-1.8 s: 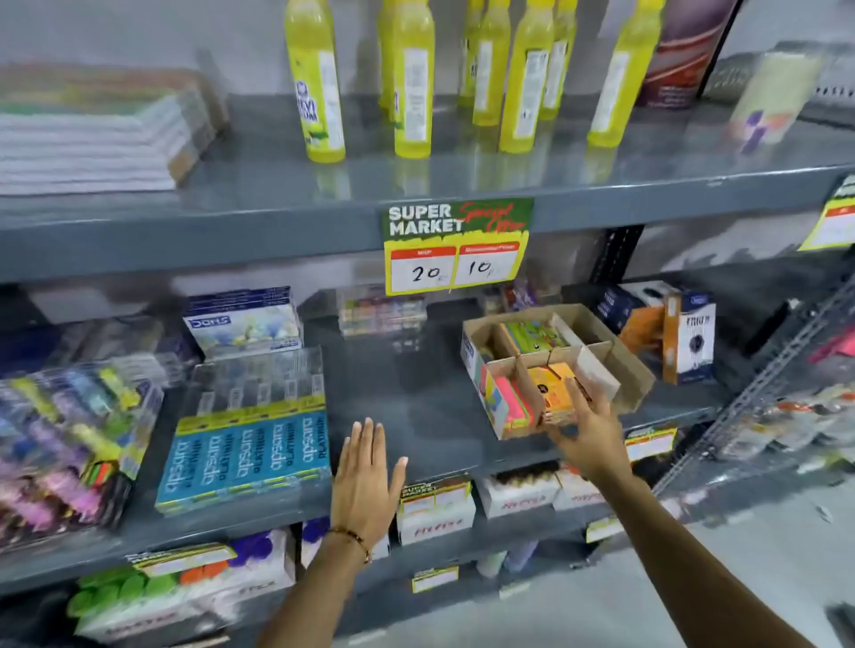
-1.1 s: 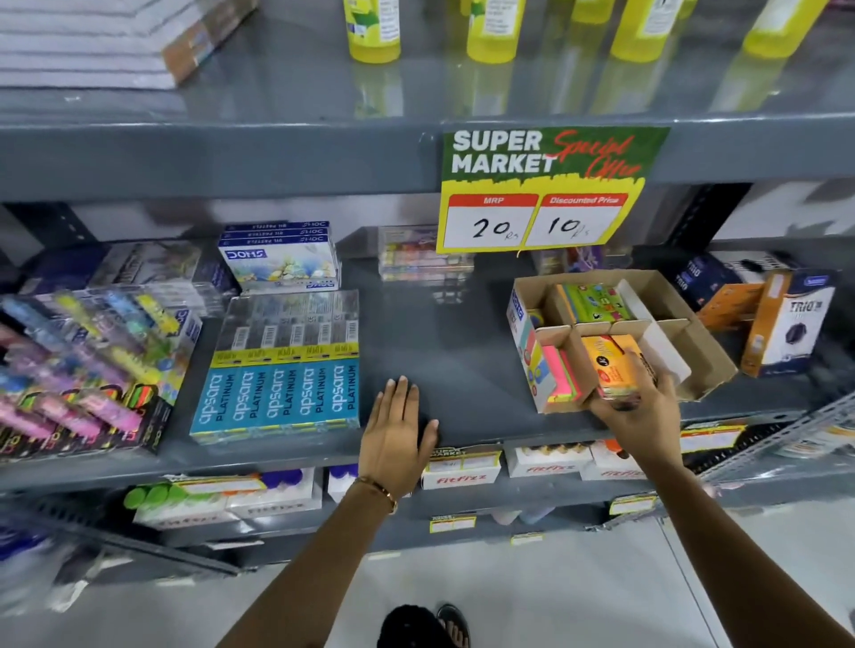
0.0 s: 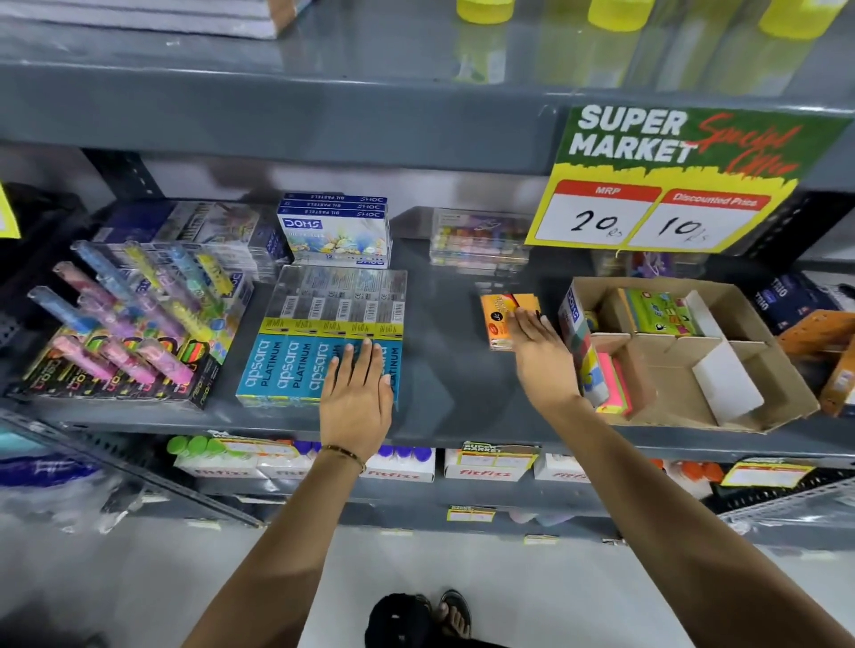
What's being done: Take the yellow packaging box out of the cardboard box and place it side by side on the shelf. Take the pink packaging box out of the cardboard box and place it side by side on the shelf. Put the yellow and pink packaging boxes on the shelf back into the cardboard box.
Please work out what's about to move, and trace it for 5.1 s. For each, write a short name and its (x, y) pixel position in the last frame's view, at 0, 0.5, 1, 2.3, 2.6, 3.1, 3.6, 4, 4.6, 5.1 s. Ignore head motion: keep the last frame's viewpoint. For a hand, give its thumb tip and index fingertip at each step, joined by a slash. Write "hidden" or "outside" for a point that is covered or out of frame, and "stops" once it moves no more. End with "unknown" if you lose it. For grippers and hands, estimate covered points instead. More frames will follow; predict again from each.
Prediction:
orange sticky-note pack: (509, 318) (450, 390) (450, 393) (450, 393) (450, 393) hidden hidden hidden hidden hidden
yellow sticky-note pack: hidden (513, 319) (512, 318) (520, 399) (520, 399) (520, 399) (520, 399) (520, 399) hidden hidden
pink sticky-note pack: hidden hidden (507, 329) (446, 331) stops
orange sticky-note pack: hidden hidden hidden (514, 322) (512, 322) (450, 385) stops
yellow sticky-note pack: hidden hidden hidden hidden hidden (511, 326) (508, 324) (512, 323) (519, 393) (526, 393)
right hand: (534, 356)/(517, 317) (465, 452)/(456, 424) (545, 375)/(519, 337) (478, 361)/(447, 330) (534, 351)/(511, 315) (486, 461)/(459, 414) (522, 357)/(507, 312) (544, 364)/(522, 331) (530, 400)/(532, 384) (482, 326)/(519, 326)

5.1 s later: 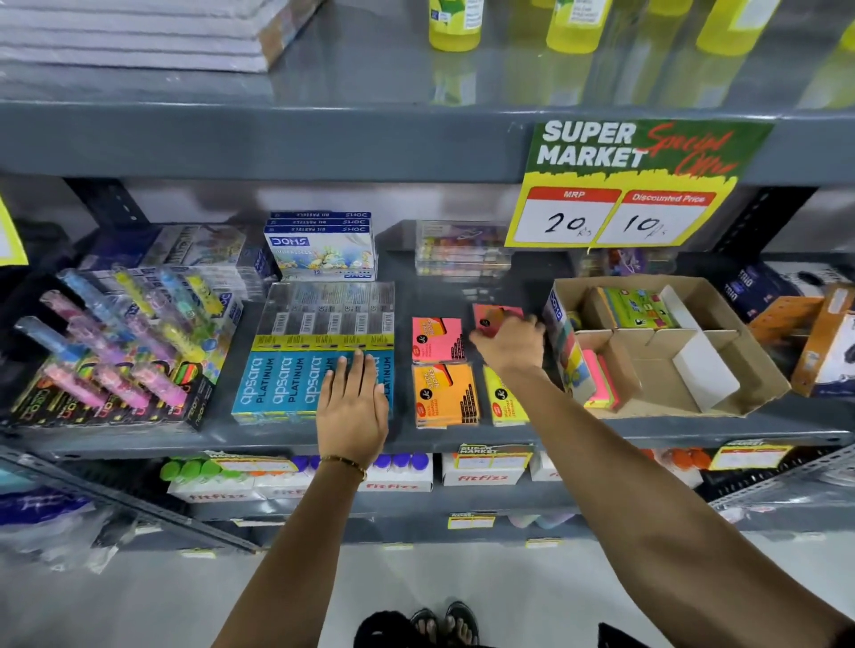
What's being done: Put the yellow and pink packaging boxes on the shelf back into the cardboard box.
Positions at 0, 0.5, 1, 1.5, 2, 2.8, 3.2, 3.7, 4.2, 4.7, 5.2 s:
orange sticky-note pack: (445, 393) (445, 393) (445, 393) (445, 393) (445, 393) (445, 393) (445, 393) (440, 390) (467, 364) (664, 374) (652, 373)
pink sticky-note pack: (497, 322) (434, 334) (437, 324) (681, 365) (656, 380) (656, 384) (662, 390) (662, 390) (662, 390) hidden hidden
left hand: (376, 386)/(364, 366) (375, 377)/(366, 369) (382, 380)/(371, 366) (431, 401)/(411, 381) (432, 400)/(411, 381) (435, 398)/(414, 380) (391, 400)/(369, 379) (377, 405)/(363, 384) (412, 399)/(397, 376) (463, 395)/(447, 372) (465, 395)/(447, 379)
right hand: (470, 331)/(506, 329) (406, 348)/(454, 325) (411, 340)/(459, 319) (643, 381)/(686, 378) (625, 401)/(658, 379) (681, 406)/(657, 387) (478, 376)/(481, 360) (406, 407)/(456, 373) (442, 392)/(487, 352) (638, 399)/(677, 369) (628, 390)/(657, 369)

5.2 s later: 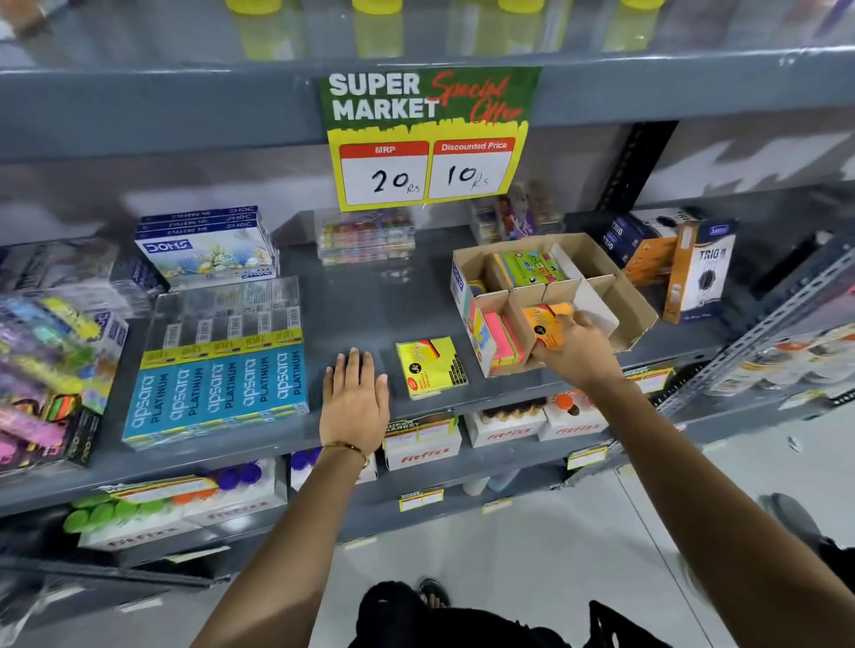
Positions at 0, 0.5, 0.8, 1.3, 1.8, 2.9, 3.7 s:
yellow sticky-note pack: (432, 365) (432, 365) (432, 365) (427, 364) (451, 329) (558, 321) (562, 313)
left hand: (379, 375)/(364, 364) (377, 375)/(364, 356) (374, 375)/(357, 357) (371, 382)/(357, 372) (394, 368)/(380, 343) (409, 370)/(392, 345) (533, 360)/(540, 338)
right hand: (530, 344)/(554, 321) (576, 351)/(551, 329) (487, 345)/(480, 328) (404, 386)/(436, 350) (437, 356)/(459, 316) (587, 356)/(567, 322) (589, 377)/(579, 349)

